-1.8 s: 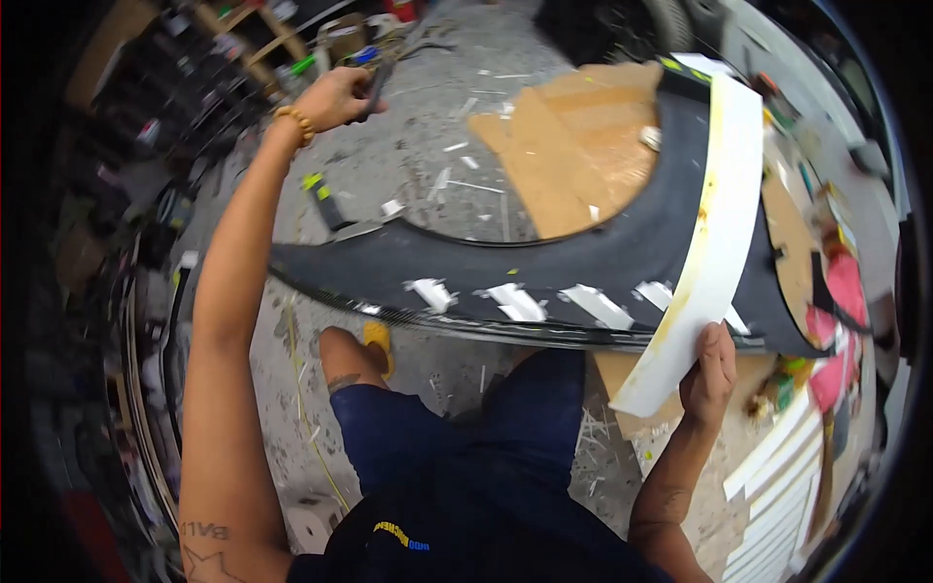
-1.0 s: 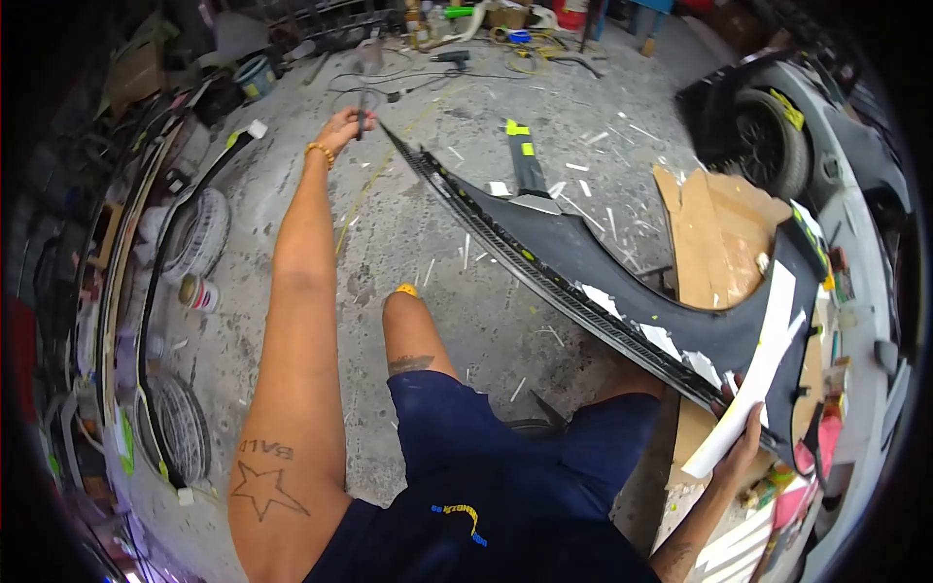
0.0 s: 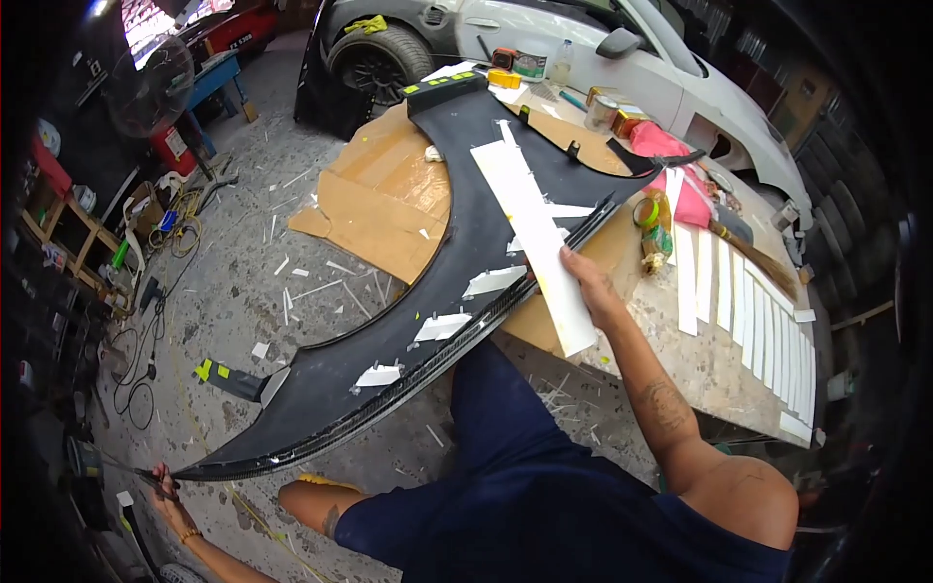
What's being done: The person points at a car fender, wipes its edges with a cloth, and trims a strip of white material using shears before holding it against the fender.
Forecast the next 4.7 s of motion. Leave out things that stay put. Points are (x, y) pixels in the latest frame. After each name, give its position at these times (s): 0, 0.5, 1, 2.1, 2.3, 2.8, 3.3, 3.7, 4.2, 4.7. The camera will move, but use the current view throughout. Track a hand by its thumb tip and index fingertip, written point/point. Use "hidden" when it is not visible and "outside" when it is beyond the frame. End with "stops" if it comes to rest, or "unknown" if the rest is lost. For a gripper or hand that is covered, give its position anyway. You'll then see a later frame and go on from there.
scissors with black and red handles: (146, 475) (168, 488) (184, 473) (409, 553) (407, 555) (406, 563) (351, 573) (265, 547) (319, 541) (335, 511)
black car fender: (466, 270) (489, 260) (501, 249) (432, 339) stops
wide white strip: (534, 240) (560, 232) (572, 230) (258, 412) (268, 444) (278, 459) (311, 430) (260, 452) (263, 459) (283, 477)
left hand: (163, 478)/(157, 467) (191, 484)/(181, 477) (207, 474)/(196, 466) (431, 579)/(405, 572) (428, 582)/(403, 580) outside (380, 570)/(367, 563) (302, 554)/(299, 534) (350, 561)/(342, 544) (368, 547)/(358, 533)
right hand: (567, 248)/(541, 259) (591, 247)/(560, 254) (605, 243)/(568, 252) (312, 418)/(319, 429) (306, 445)/(322, 452) (329, 464)/(318, 453) (374, 440)/(338, 428) (310, 444)/(257, 443) (299, 449)/(249, 449) (319, 463)/(268, 466)

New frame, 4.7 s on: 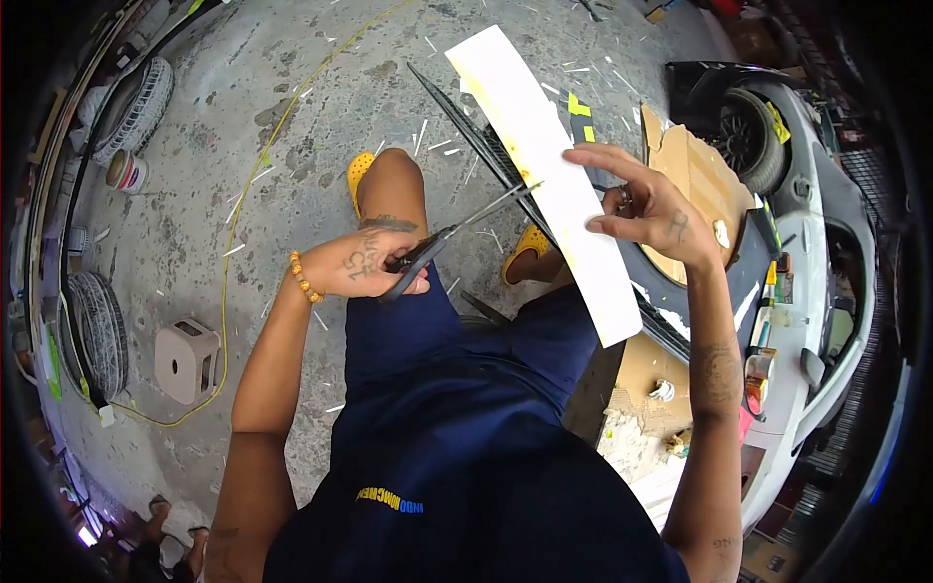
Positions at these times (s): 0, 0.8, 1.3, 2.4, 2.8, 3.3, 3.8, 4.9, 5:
scissors with black and red handles: (449, 233) (489, 251) (510, 329) (639, 391) stops
wide white strip: (551, 178) (547, 191) (752, 262) (720, 415) (670, 364) (607, 321) (434, 258) (414, 188) (407, 173)
short white strip offcut: hidden hidden (718, 354) (648, 463) (625, 478) (633, 436) (633, 436) hidden hidden
left hand: (421, 290)/(423, 268) (454, 298)/(450, 290) (484, 355)/(500, 324) (748, 402)/(766, 383) (704, 324)/(720, 298) (555, 294)/(601, 270) (373, 269)/(391, 240) (350, 42)/(376, 22) (351, 42)/(386, 26)
right hand: (596, 227)/(571, 159) (594, 252)/(572, 184) (734, 346)/(766, 294) (655, 467)/(689, 443) (640, 468)/(651, 452) (641, 420)/(616, 410) (517, 288)/(490, 292) (464, 245)/(467, 244) (457, 232)/(461, 232)

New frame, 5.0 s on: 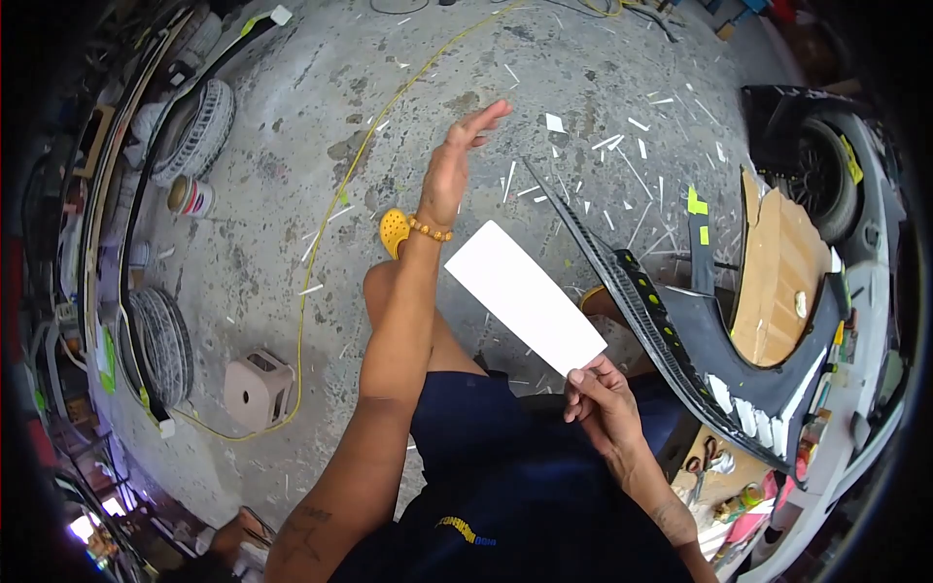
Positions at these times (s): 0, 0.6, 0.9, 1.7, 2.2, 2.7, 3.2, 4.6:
wide white strip: (525, 299) (539, 257) (547, 251) (538, 245) (543, 227) (539, 230) (535, 213) (519, 198)
left hand: (454, 130)/(494, 102) (442, 130)/(502, 118) (440, 135)/(506, 122) (482, 194)/(478, 152) (487, 164)/(482, 124) (482, 171)/(475, 135) (479, 144)/(472, 115) (474, 151)/(449, 105)
right hand: (575, 375)/(578, 372) (581, 334)/(585, 335) (581, 329)/(583, 330) (569, 328)/(575, 329) (574, 314)/(578, 311) (574, 314)/(577, 310) (566, 297)/(567, 295) (556, 280)/(554, 279)

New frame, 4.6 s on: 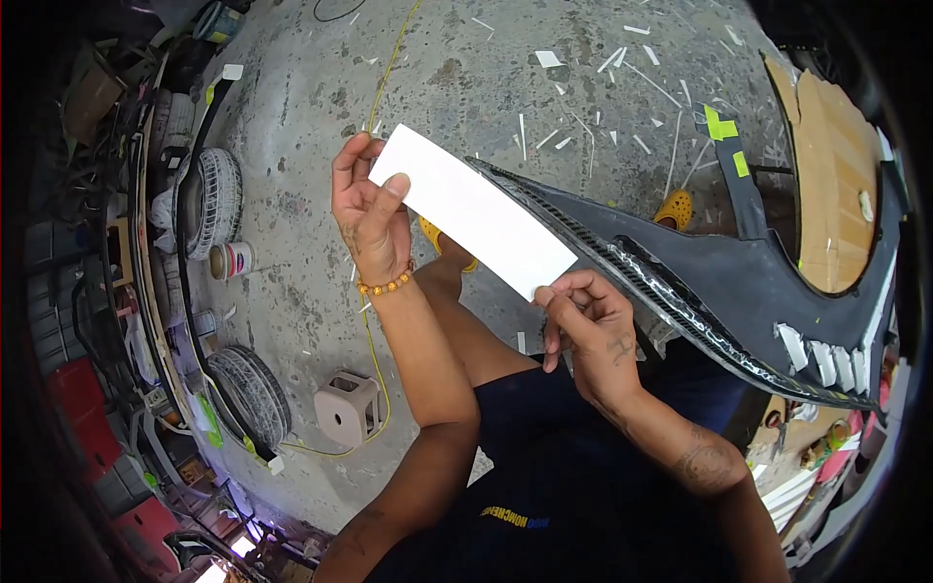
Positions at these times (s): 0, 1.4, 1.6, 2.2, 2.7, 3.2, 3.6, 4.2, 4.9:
left hand: (402, 179)/(361, 136) (403, 178)/(364, 136) (404, 179)/(365, 136) (404, 179)/(366, 136) (398, 178)/(370, 131) (402, 170)/(387, 128) (405, 167)/(388, 128) (406, 153)/(389, 117) (404, 156)/(388, 121)

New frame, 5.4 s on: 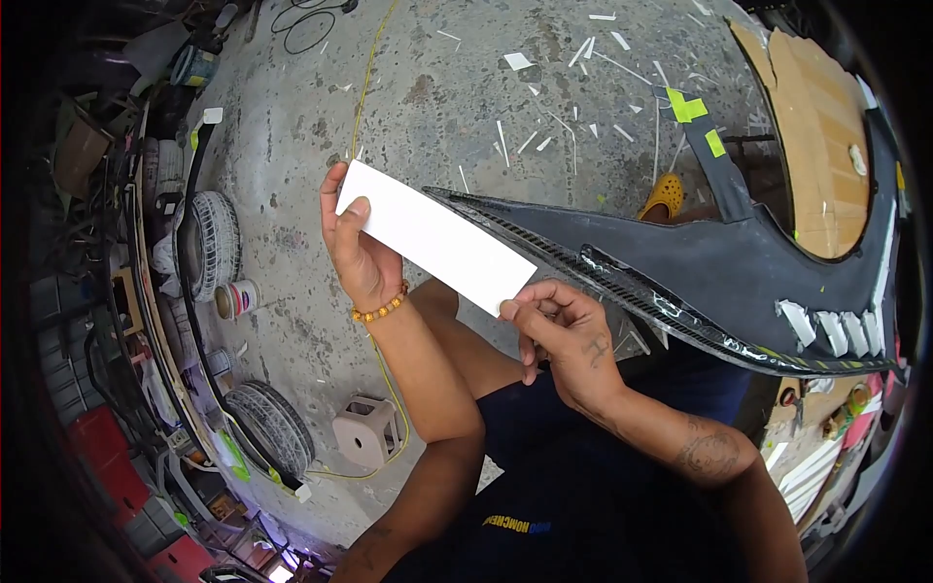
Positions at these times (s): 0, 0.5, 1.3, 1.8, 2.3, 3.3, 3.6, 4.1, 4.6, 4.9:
right hand: (512, 310)/(509, 307) (517, 305)/(513, 301) (531, 296)/(524, 298) (531, 295)/(524, 296) (529, 297)/(523, 298) (516, 311)/(511, 307) (517, 309)/(511, 304) (517, 304)/(510, 301) (520, 296)/(511, 295) (522, 294)/(513, 293)

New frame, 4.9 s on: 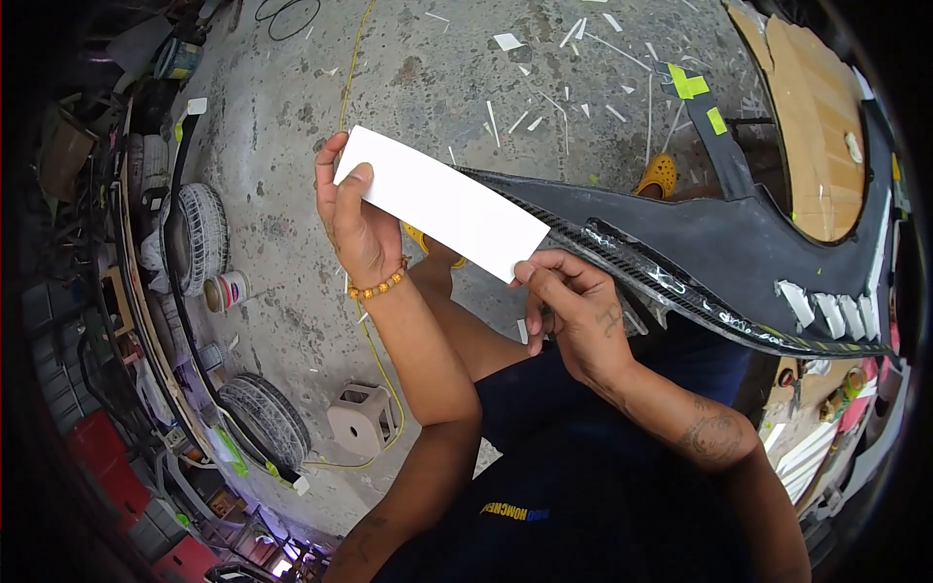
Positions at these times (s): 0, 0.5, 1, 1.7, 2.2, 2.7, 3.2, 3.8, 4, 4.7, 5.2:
left hand: (364, 166)/(342, 138) (363, 165)/(342, 137) (363, 166)/(344, 137) (368, 168)/(346, 137) (365, 166)/(345, 136) (366, 168)/(344, 136) (367, 171)/(345, 140) (367, 173)/(345, 142) (366, 172)/(344, 141) (359, 174)/(344, 144) (370, 230)/(394, 193)
right hand: (526, 271)/(515, 271) (527, 271)/(516, 269) (530, 270)/(518, 268) (532, 266)/(521, 266) (530, 269)/(521, 266) (555, 373)/(569, 376) (500, 222)/(527, 212) (505, 223)/(527, 212) (503, 221)/(526, 212) (484, 199)/(492, 192) (453, 178)/(462, 171)

